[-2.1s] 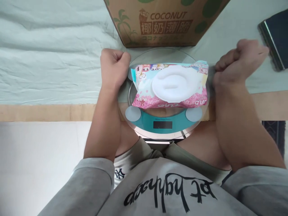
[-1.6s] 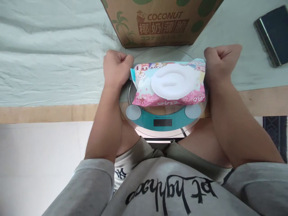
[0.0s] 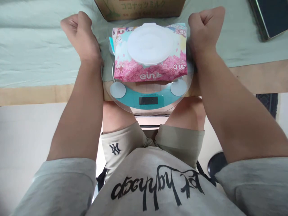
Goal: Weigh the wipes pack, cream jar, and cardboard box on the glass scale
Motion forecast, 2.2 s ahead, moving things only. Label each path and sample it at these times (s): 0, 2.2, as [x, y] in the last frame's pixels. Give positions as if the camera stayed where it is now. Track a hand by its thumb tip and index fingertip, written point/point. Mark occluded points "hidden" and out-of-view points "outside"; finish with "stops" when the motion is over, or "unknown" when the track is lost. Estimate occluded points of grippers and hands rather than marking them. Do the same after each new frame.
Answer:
right hand: [184, 23]/[194, 30] [191, 21]/[197, 30]

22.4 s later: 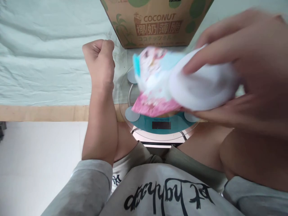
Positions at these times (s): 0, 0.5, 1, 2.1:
pink wet wipes pack with white lid: [184, 82] [160, 93] [167, 90] [167, 90]
left hand: [107, 47]/[105, 60] [103, 47]/[98, 59] [104, 53]/[94, 62] [124, 68]/[116, 73]
right hand: [187, 95]/[174, 67] [155, 105]/[150, 83] [167, 71]/[167, 50] [198, 39]/[213, 62]

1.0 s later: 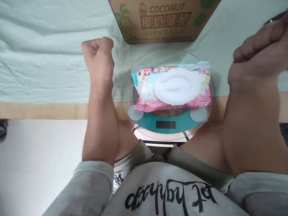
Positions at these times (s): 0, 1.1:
left hand: [106, 48]/[96, 57] [127, 64]/[118, 69]
right hand: [174, 67]/[173, 45] [207, 32]/[222, 58]

